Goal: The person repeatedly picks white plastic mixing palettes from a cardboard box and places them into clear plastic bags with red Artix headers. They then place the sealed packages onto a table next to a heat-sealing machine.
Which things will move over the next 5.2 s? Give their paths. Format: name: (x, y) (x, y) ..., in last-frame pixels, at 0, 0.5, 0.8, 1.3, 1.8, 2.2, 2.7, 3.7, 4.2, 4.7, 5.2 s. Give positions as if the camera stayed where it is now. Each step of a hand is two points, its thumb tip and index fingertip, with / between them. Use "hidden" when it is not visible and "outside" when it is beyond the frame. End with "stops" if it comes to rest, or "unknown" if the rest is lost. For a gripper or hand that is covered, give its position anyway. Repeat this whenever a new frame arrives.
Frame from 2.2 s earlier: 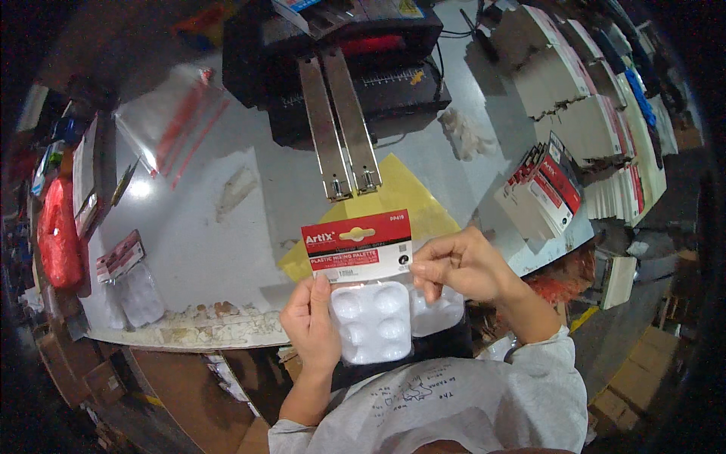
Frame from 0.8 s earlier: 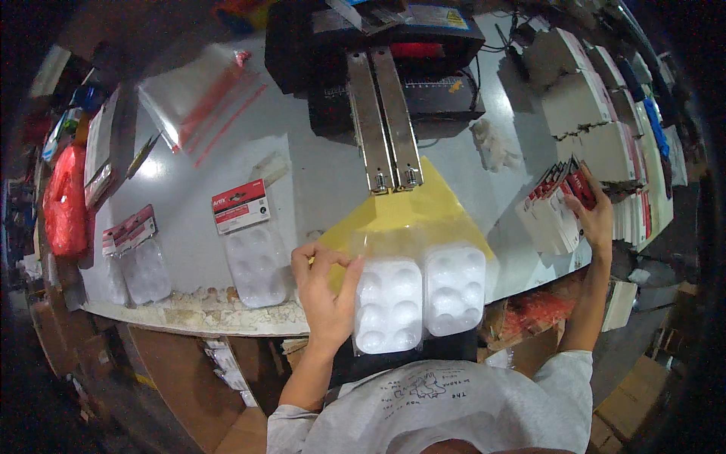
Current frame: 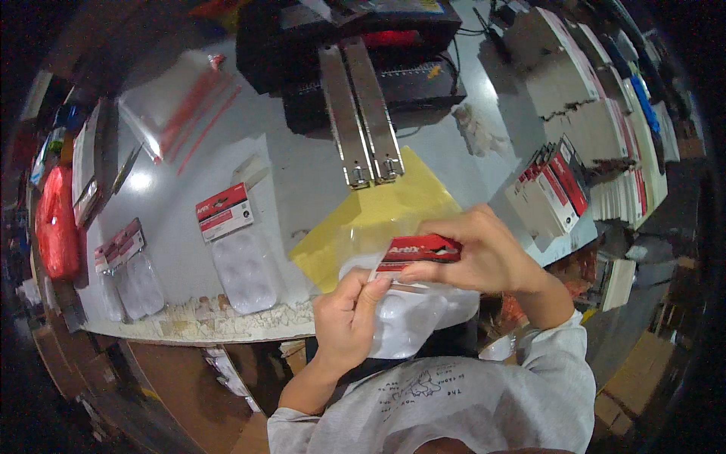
white palette in clear bag: (403, 318) (386, 312) (383, 277) (353, 267) (255, 274) stops
red Artix header card: (417, 255) (374, 235) (362, 198) (324, 180) (228, 212) stops
white palette in clear bag: hidden hidden (383, 310) (383, 310) (380, 300) (414, 313) (429, 319) (408, 340) (426, 339) (407, 328) (406, 334)
red Artix header card: hidden hidden hidden hidden (561, 179) (555, 182) (557, 180) (567, 185) (559, 182) (562, 172) (422, 260)
left hand: (382, 280)/(382, 282) (335, 267)/(351, 269) (327, 227)/(332, 247) (305, 220)/(300, 215) (346, 264)/(331, 260) (333, 269)/(327, 271) (354, 265)/(369, 255) (343, 281)/(365, 272) (367, 285)/(382, 278) (366, 279)/(377, 261) (384, 294)/(391, 288)
right hand: (408, 274)/(417, 247) (428, 255)/(426, 266) (412, 204)/(412, 218) (490, 161)/(478, 170) (549, 202)/(574, 151) (543, 196)/(574, 150) (540, 201)/(568, 155) (594, 176)/(586, 162) (592, 173)/(580, 175) (546, 183)/(565, 147) (418, 267)/(422, 237)

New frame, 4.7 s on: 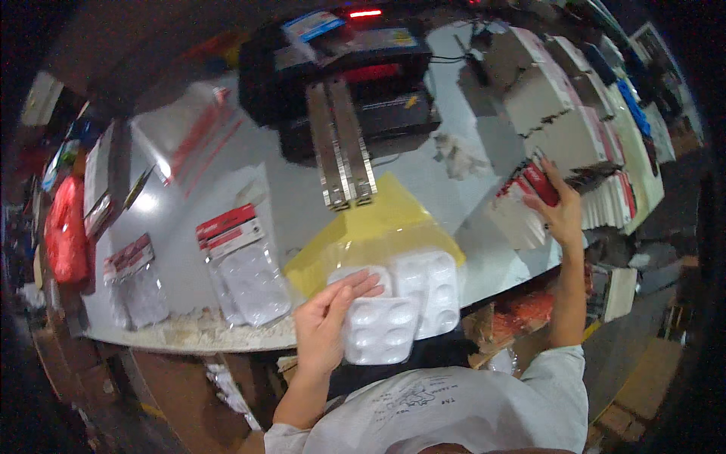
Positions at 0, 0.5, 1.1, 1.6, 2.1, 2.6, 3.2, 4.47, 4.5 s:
white palette in clear bag: (380, 329) (371, 333) (361, 317) (359, 276) (293, 286) (266, 283) stops
red Artix header card: (541, 185) (378, 267) (359, 254) (337, 202) (263, 216) (247, 226) stops
white palette in clear bag: (358, 284) (358, 284) (358, 284) (358, 284) (358, 284) (368, 310) (381, 319) (270, 284) (280, 278)
red Artix header card: hidden hidden hidden hidden hidden (554, 182) (382, 261) (250, 229) (245, 233)
left hand: (348, 289)/(361, 275) (363, 302)/(371, 297) (327, 284)/(339, 283) (314, 230)/(323, 240) (255, 245)/(255, 246) (336, 276)/(334, 284) (359, 287)/(360, 289) (257, 248)/(247, 247) (253, 254)/(237, 253)
right hand: (525, 197)/(544, 160) (391, 275)/(394, 249) (413, 272)/(410, 272) (389, 214)/(388, 230) (509, 181)/(524, 142) (531, 184)/(549, 165) (374, 277)/(397, 248) (524, 201)/(540, 157) (532, 205)/(547, 160)

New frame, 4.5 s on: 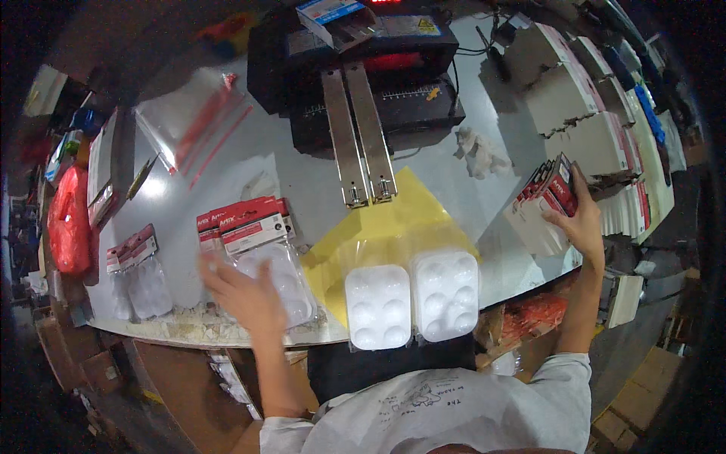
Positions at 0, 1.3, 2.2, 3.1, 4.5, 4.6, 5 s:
white palette in clear bag: (379, 306) (383, 318) (300, 282) (310, 264) stops
red Artix header card: (561, 193) (375, 248) (271, 218) (294, 211) stops
white palette in clear bag: hidden hidden (377, 305) (409, 315) (378, 309) (378, 284) (370, 271)
red Artix header card: hidden hidden (557, 193) (525, 227) (366, 236) (358, 211) (348, 196)
left hand: (260, 251)/(244, 249) (339, 275)/(353, 281) (253, 245)/(247, 239) (389, 289)/(394, 276) (329, 262)/(337, 266) (325, 236)/(332, 243) (309, 226)/(312, 234)
right hand: (551, 209)/(569, 164) (425, 272)/(425, 281) (527, 198)/(558, 149) (497, 247)/(521, 206) (414, 255)/(416, 270) (407, 222)/(404, 235) (416, 209)/(410, 216)

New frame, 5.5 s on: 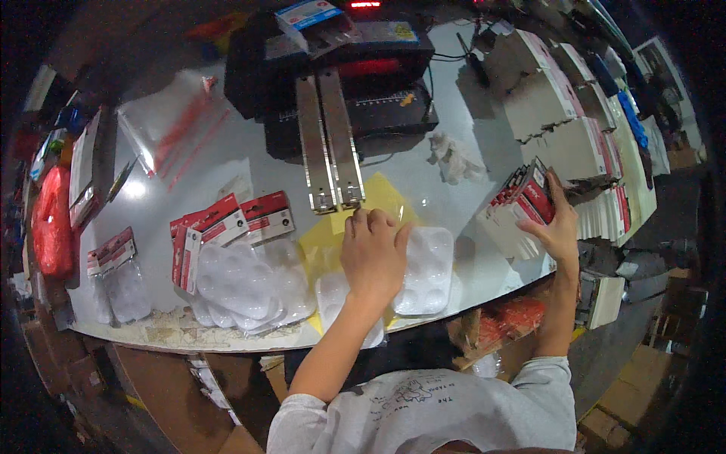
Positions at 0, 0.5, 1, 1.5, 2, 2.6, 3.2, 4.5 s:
white palette in clear bag: (423, 270) (376, 328) (367, 331) (361, 329) (351, 323) (346, 272) (246, 288) hidden
red Artix header card: (535, 200) (522, 225) (386, 267) (377, 269) (348, 258) (326, 202) (216, 226) hidden
white palette in clear bag: (344, 306) (344, 306) (344, 306) (344, 306) (344, 306) (344, 306) (344, 306) (363, 326)
red Artix header card: hidden hidden hidden hidden hidden hidden (538, 195) (382, 265)
left hand: (404, 228)/(386, 227) (353, 288)/(358, 276) (353, 301)/(354, 301) (350, 290)/(354, 291) (309, 281)/(319, 281) (296, 222)/(305, 234) (222, 259)/(187, 243) (346, 291)/(348, 291)
right hand: (519, 226)/(550, 175) (501, 236)/(524, 212) (378, 258)/(392, 239) (373, 264)/(382, 248) (393, 276)/(393, 285) (380, 213)/(376, 225) (530, 210)/(552, 170) (362, 274)/(380, 244)

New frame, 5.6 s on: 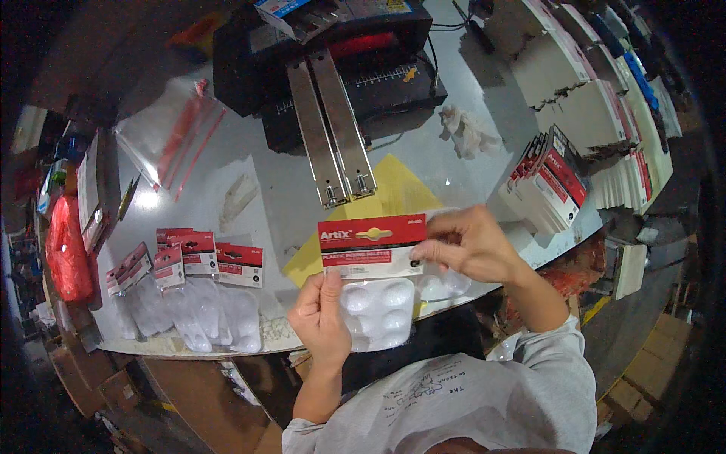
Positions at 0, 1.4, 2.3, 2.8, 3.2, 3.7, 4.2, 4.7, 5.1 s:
white palette in clear bag: (378, 314) (264, 287) (264, 287) (264, 287) (264, 287) (264, 287) hidden hidden hidden
red Artix header card: (372, 246) (243, 229) (243, 229) (243, 229) (243, 229) (243, 229) hidden hidden hidden
white palette in clear bag: hidden (377, 299) (421, 290) (400, 325) (375, 322) (373, 285) (310, 282) (248, 296) (248, 296)
red Artix header card: hidden (554, 162) (541, 202) (400, 272) (372, 258) (344, 211) (280, 214) (241, 234) (241, 234)
white palette in clear bag: (435, 256) (435, 256) (435, 256) (435, 256) (435, 256) (435, 256) (435, 256) (446, 254) (439, 270)
red Artix header card: hidden hidden hidden hidden hidden hidden hidden (560, 177) (579, 178)
left hand: (332, 274)/(343, 274) (259, 259)/(238, 262) (387, 285)/(394, 268) (372, 294)/(371, 293) (336, 283)/(342, 277) (312, 237)/(323, 249) (253, 244)/(253, 238) (417, 216)/(396, 209) (400, 238)/(390, 240)
right hand: (410, 254)/(419, 242) (550, 168)/(568, 130) (538, 212)/(535, 178) (388, 294)/(414, 270) (420, 250)/(427, 244) (394, 218)/(392, 233) (512, 167)/(523, 136) (531, 198)/(565, 139) (574, 169)/(592, 148)

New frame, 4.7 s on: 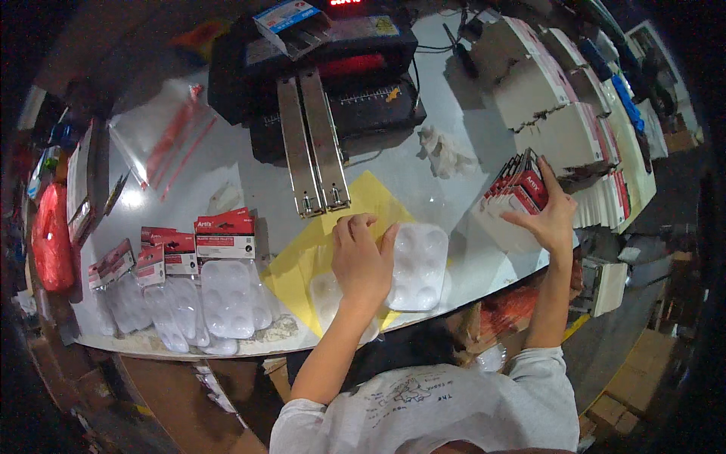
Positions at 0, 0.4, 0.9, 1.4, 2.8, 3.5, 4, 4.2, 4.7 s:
white palette in clear bag: (416, 267) (406, 280) (373, 323) (379, 339) (332, 330) (321, 266) (238, 293) stops
red Artix header card: (530, 195) (547, 196) (539, 190) (558, 190) (318, 265) (301, 201) (218, 237) stops
white palette in clear bag: (335, 303) (335, 303) (335, 303) (335, 303) (335, 303) (335, 303) (343, 311) (337, 318) (347, 341)
left hand: (392, 230)/(372, 223) (373, 250)/(364, 251) (320, 283)/(321, 277) (349, 295)/(363, 288) (291, 284)/(306, 284) (286, 227)/(297, 237) (313, 279)/(296, 271) (318, 277)/(309, 276) (340, 311)/(303, 297)
right hand: (505, 216)/(542, 160) (549, 188)/(568, 168) (523, 212)/(547, 168) (542, 188)/(559, 170) (382, 279)/(380, 286) (378, 219)/(370, 222) (519, 208)/(544, 167) (528, 194)/(544, 160) (530, 209)/(547, 160)

